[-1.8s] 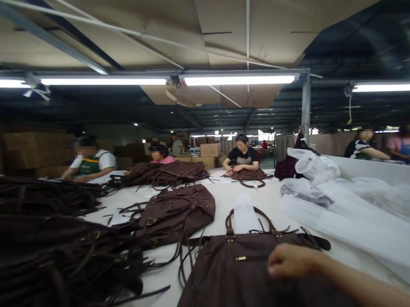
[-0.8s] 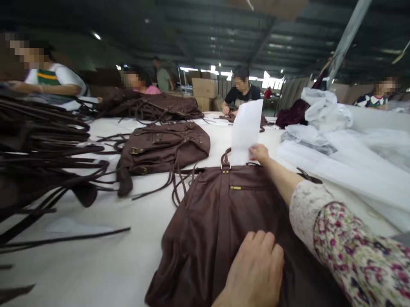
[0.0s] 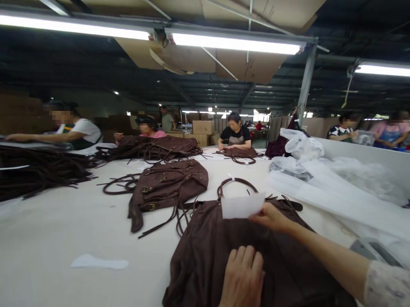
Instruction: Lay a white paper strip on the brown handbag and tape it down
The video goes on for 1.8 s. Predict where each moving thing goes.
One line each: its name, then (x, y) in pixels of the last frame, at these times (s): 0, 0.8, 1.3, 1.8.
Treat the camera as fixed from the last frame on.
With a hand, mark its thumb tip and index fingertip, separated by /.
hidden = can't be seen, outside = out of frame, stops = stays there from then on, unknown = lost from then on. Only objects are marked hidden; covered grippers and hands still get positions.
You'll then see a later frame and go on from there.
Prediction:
white paper strip: (242, 206) (256, 250) (262, 257) (256, 254)
left hand: (260, 270)/(261, 260) (258, 295)/(260, 295) outside/(269, 304) outside/(263, 304)
right hand: (250, 218)/(251, 220) (279, 287)/(283, 295) outside outside

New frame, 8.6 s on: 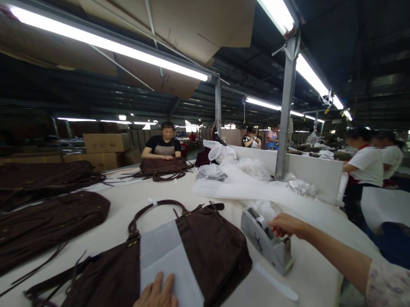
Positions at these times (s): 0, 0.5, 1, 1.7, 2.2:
piece of clear tape: (270, 225) (294, 245) (247, 260) (176, 261) (176, 264)
right hand: (271, 225)/(275, 233) (296, 244)/(298, 248) (238, 263)/(245, 270) (175, 255)/(177, 258) (179, 257)/(179, 255)

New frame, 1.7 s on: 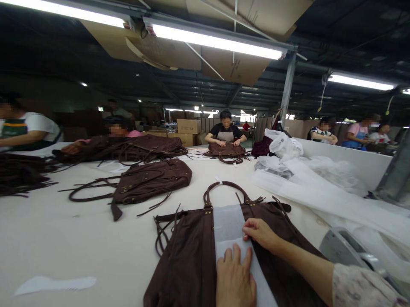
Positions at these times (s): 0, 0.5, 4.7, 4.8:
white paper strip: (232, 241) (231, 241) (236, 254) (236, 253)
left hand: (253, 274)/(249, 247) (255, 275)/(251, 249) (238, 291)/(232, 281) (240, 293)/(232, 278)
right hand: (244, 229)/(244, 232) (245, 232)/(246, 230) (218, 238)/(219, 241) (218, 239)/(219, 241)

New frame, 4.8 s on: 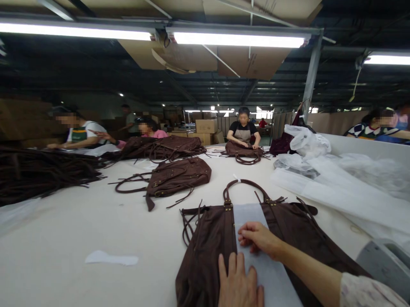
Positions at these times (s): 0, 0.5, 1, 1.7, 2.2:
right hand: (239, 232)/(240, 235) (239, 232)/(239, 236) (239, 233)/(239, 237) (239, 231)/(241, 229) (240, 238)/(240, 221)

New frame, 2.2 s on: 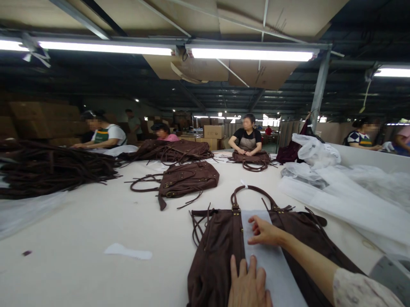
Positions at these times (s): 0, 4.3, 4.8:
white paper strip: (266, 253) (347, 245) (347, 245)
left hand: (270, 294)/(266, 276) (291, 248)/(284, 224) (309, 274)/(308, 250)

